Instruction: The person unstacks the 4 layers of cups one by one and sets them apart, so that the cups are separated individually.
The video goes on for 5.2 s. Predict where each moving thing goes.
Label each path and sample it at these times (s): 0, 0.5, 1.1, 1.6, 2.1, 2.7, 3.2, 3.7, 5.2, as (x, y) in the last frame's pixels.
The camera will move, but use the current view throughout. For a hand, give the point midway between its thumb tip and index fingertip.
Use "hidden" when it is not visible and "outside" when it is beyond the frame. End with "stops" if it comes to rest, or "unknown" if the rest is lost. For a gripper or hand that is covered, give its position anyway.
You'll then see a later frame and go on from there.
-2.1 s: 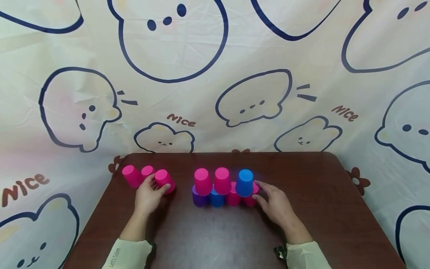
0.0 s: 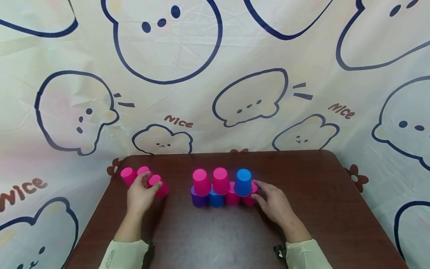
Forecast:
pink plastic cup: (202, 182) (202, 182) (202, 182) (202, 182) (202, 182) (201, 181) (201, 181) (198, 180) (175, 177)
left hand: (150, 177) (154, 169) (171, 170) (183, 172) (191, 172) (198, 176) (199, 178) (196, 176) (171, 173)

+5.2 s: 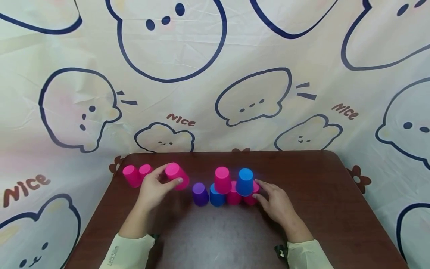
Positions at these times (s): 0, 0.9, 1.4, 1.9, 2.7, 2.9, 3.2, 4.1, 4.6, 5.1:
pink plastic cup: (177, 176) (162, 181) (151, 183) (143, 186) (129, 189) (129, 189) (129, 191) stops
left hand: (173, 171) (156, 176) (146, 178) (138, 180) (124, 182) (124, 183) (124, 186) (124, 188) (124, 189) (119, 187)

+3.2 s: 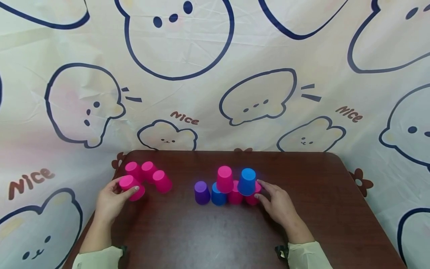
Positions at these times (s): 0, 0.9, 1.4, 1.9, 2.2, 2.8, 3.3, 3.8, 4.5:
left hand: (126, 182) (126, 184) (126, 185) (122, 183) (120, 175) (170, 169) (190, 171) (199, 171) (211, 172)

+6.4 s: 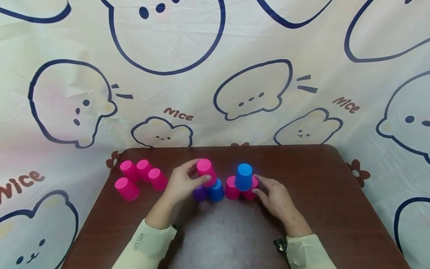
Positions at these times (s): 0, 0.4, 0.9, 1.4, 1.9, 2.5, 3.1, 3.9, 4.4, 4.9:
pink plastic cup: (206, 172) (200, 171) (190, 171) (169, 171) (154, 177) (147, 183) (146, 187) stops
left hand: (202, 168) (195, 168) (185, 167) (163, 167) (147, 172) (140, 178) (139, 183) (138, 187) (137, 188) (134, 184)

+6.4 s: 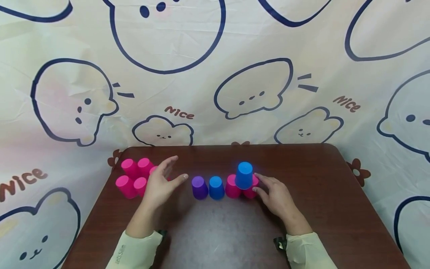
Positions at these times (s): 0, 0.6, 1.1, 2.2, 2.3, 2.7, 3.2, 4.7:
blue plastic cup: (244, 176) (244, 176) (244, 176) (244, 176) (244, 176) (244, 175) (244, 176) (231, 171)
left hand: (177, 166) (194, 167) (213, 167) (234, 169) (235, 169) (240, 170) (242, 171) (228, 167)

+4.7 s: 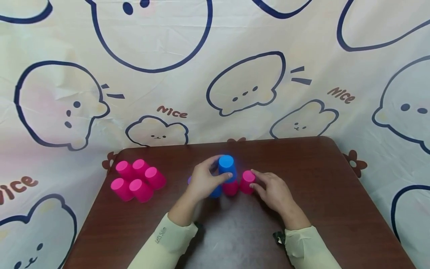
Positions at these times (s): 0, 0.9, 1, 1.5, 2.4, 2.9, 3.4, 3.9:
blue plastic cup: (227, 169) (203, 160) (201, 160) (185, 161) (174, 170) (169, 179) (165, 182) (161, 184)
left hand: (223, 165) (197, 156) (194, 156) (178, 156) (166, 166) (162, 174) (157, 178) (154, 179)

